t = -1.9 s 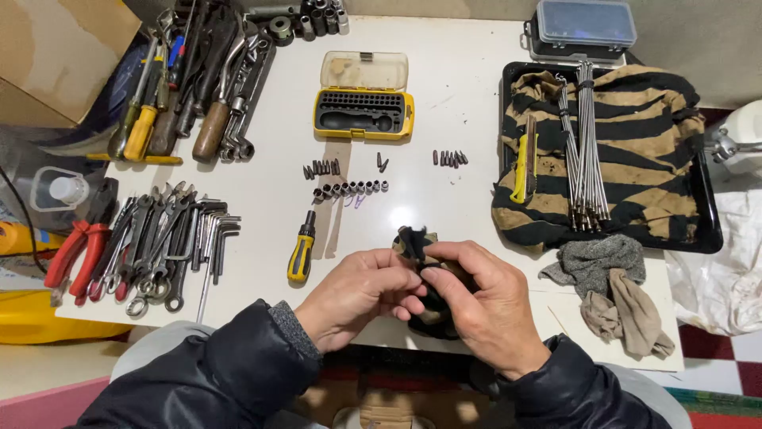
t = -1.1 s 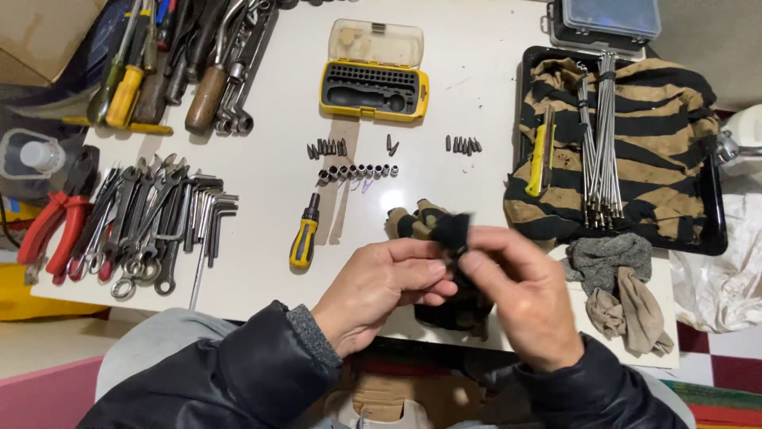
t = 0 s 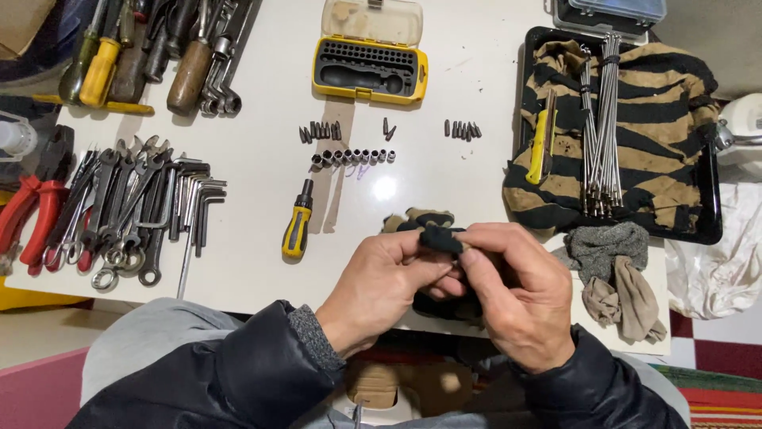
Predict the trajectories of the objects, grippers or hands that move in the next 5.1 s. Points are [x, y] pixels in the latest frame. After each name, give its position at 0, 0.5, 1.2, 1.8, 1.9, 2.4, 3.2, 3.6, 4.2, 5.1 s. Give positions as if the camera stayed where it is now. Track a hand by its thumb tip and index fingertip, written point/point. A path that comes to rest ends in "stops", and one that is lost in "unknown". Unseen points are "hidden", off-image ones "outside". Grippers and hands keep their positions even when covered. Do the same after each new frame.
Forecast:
black and tan striped rag: [438, 248] [441, 249] [465, 259] [451, 247] [437, 249] [440, 247] [465, 258] [443, 245] [463, 264] [445, 249]
left hand: [452, 260]/[464, 257] [454, 260]/[465, 258] [444, 252]/[455, 249] [448, 249]/[456, 258] [453, 261]/[455, 262] [446, 258]/[455, 255] [441, 251]/[457, 248] [443, 260]/[454, 256] [446, 246]/[459, 249] [443, 252]/[458, 252]
right hand: [471, 251]/[461, 240] [475, 250]/[464, 243] [493, 236]/[491, 225] [480, 258]/[471, 241] [466, 258]/[457, 247] [465, 253]/[457, 242] [483, 247]/[477, 236] [462, 255]/[460, 249] [484, 234]/[480, 229] [465, 246]/[459, 240]

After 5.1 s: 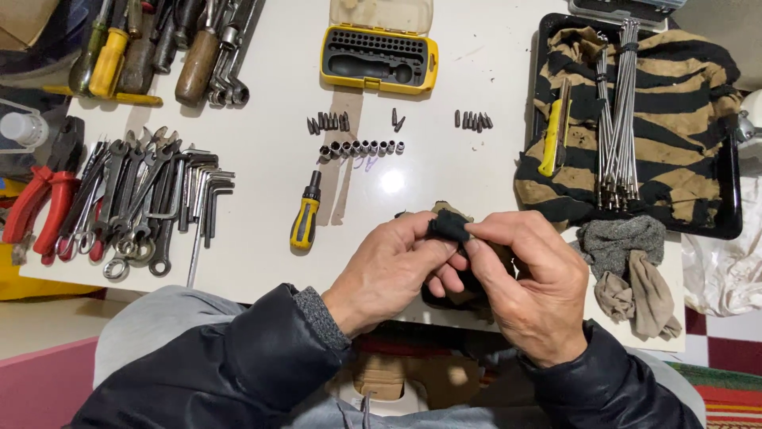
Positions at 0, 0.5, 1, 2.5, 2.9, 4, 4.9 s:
black and tan striped rag: [455, 241] [448, 236] [454, 236] [468, 262] [474, 260] [469, 260] [467, 269]
left hand: [452, 244]/[467, 244] [453, 246]/[463, 244] [454, 245]/[467, 247] [453, 253]/[454, 255] [463, 251]/[457, 268] [450, 237]/[450, 256] [457, 251]/[452, 273]
right hand: [475, 238]/[469, 231] [472, 237]/[465, 231] [476, 241]/[468, 230] [479, 246]/[475, 260] [485, 256]/[479, 256] [498, 237]/[491, 215] [482, 249]/[481, 257]

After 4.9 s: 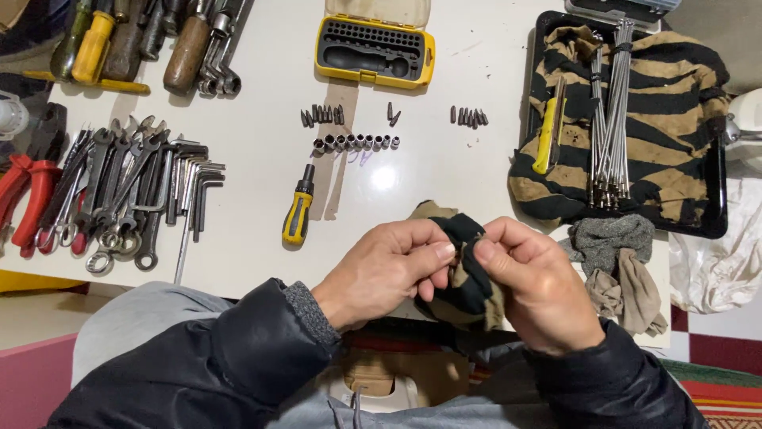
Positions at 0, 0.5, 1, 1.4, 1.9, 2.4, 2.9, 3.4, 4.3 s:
left hand: [452, 249]/[447, 271] [452, 244]/[438, 270] [450, 245]/[441, 269] [444, 238]/[442, 261] [449, 237]/[451, 250] [417, 205]/[426, 220] [441, 238]/[434, 267] [444, 237]/[443, 256] [448, 242]/[449, 246]
right hand: [477, 247]/[475, 255] [475, 252]/[467, 242] [467, 254]/[460, 240] [507, 235]/[507, 213] [494, 238]/[490, 219] [483, 262]/[477, 255] [453, 260]/[450, 247] [482, 247]/[470, 224] [476, 238]/[474, 218]

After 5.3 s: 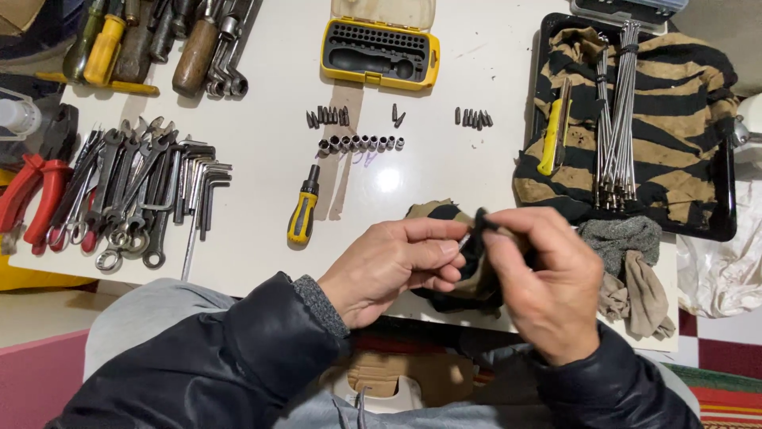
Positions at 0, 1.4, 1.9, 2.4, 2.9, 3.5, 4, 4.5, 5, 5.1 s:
left hand: [454, 249]/[469, 235] [455, 250]/[459, 249] [457, 255]/[462, 255] [460, 253]/[467, 257] [461, 251]/[466, 251] [457, 243]/[471, 238] [457, 238]/[469, 232] [458, 243]/[468, 236] [457, 239]/[471, 236] [457, 245]/[468, 246]
right hand: [495, 232]/[489, 222] [479, 248]/[471, 235] [472, 245]/[468, 238] [476, 241]/[469, 233] [480, 240]/[477, 227] [502, 224]/[501, 212] [485, 239]/[478, 220] [490, 244]/[481, 226] [478, 244]/[466, 232] [473, 239]/[464, 228]

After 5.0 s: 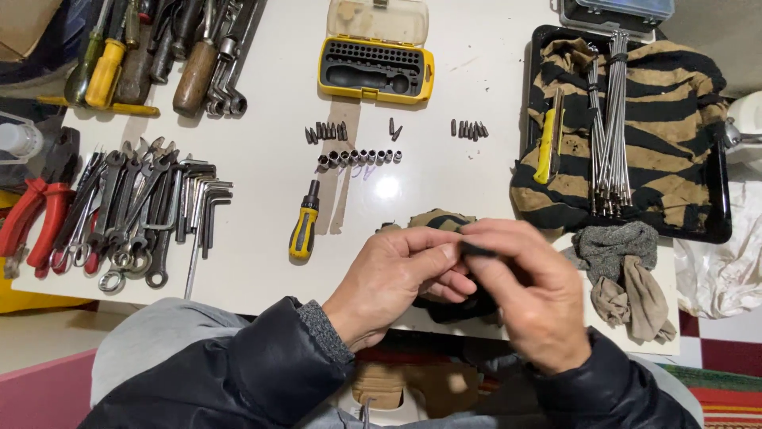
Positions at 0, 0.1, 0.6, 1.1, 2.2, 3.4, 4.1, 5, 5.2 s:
left hand: [458, 252]/[472, 248] [458, 258]/[469, 258] [460, 259]/[469, 254] [462, 260]/[468, 252] [456, 254]/[466, 254] [458, 254]/[466, 260] [459, 261]/[458, 271] [453, 245]/[460, 266] [457, 248]/[458, 264]
right hand: [478, 256]/[467, 245] [474, 251]/[465, 241] [485, 243]/[478, 226] [483, 248]/[480, 231] [482, 263]/[471, 246] [477, 254]/[462, 235] [475, 258]/[472, 246] [500, 246]/[498, 227] [485, 255]/[476, 242]

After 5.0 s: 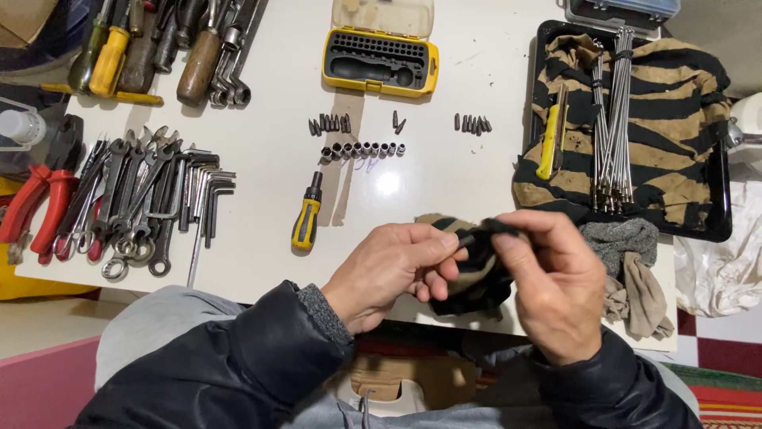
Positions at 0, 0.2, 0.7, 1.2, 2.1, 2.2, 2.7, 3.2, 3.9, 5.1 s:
black and tan striped rag: [474, 265] [471, 265] [460, 256] [466, 260] [477, 260] [463, 256] [471, 257] [470, 258] [481, 260] [477, 261]
left hand: [455, 238]/[462, 259] [459, 240]/[460, 256] [459, 252]/[462, 260] [459, 253]/[471, 245] [458, 248]/[468, 243] [461, 247]/[472, 247] [460, 249]/[472, 250] [463, 252]/[474, 253] stops
right hand: [502, 239]/[501, 220] [487, 247]/[479, 234] [466, 258]/[460, 247] [480, 258]/[472, 246] [501, 244]/[500, 223] [481, 256]/[471, 244] [481, 246]/[475, 233] [481, 246]/[472, 236] [500, 239]/[499, 220] [493, 236]/[488, 224]

